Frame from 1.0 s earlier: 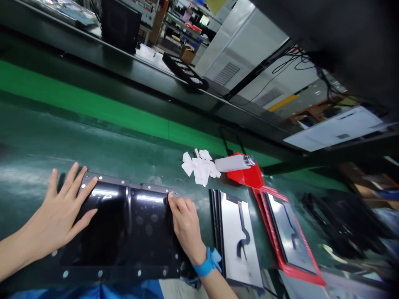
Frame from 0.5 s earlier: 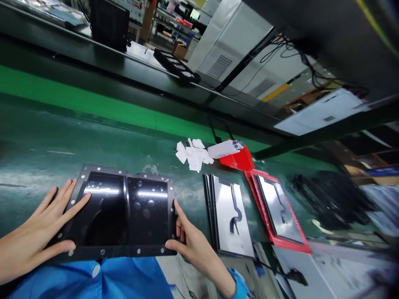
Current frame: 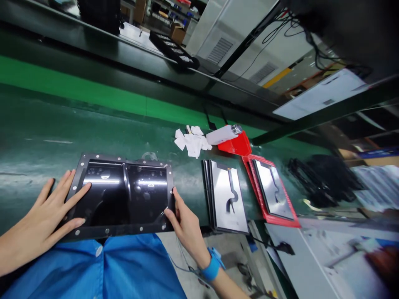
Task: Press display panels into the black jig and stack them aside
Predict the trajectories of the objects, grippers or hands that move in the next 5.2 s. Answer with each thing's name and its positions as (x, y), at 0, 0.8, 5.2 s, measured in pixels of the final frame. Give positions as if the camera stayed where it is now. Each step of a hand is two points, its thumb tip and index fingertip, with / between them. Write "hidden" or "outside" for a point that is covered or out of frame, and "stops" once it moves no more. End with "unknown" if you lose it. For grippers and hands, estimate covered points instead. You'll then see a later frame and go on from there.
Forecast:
glossy black display panel: (120, 194) (120, 194) (135, 197)
left hand: (78, 216)/(87, 187) (90, 235)/(79, 184) (86, 208)/(91, 177)
right hand: (169, 208)/(175, 188) (149, 173)/(136, 164) (166, 181)/(177, 165)

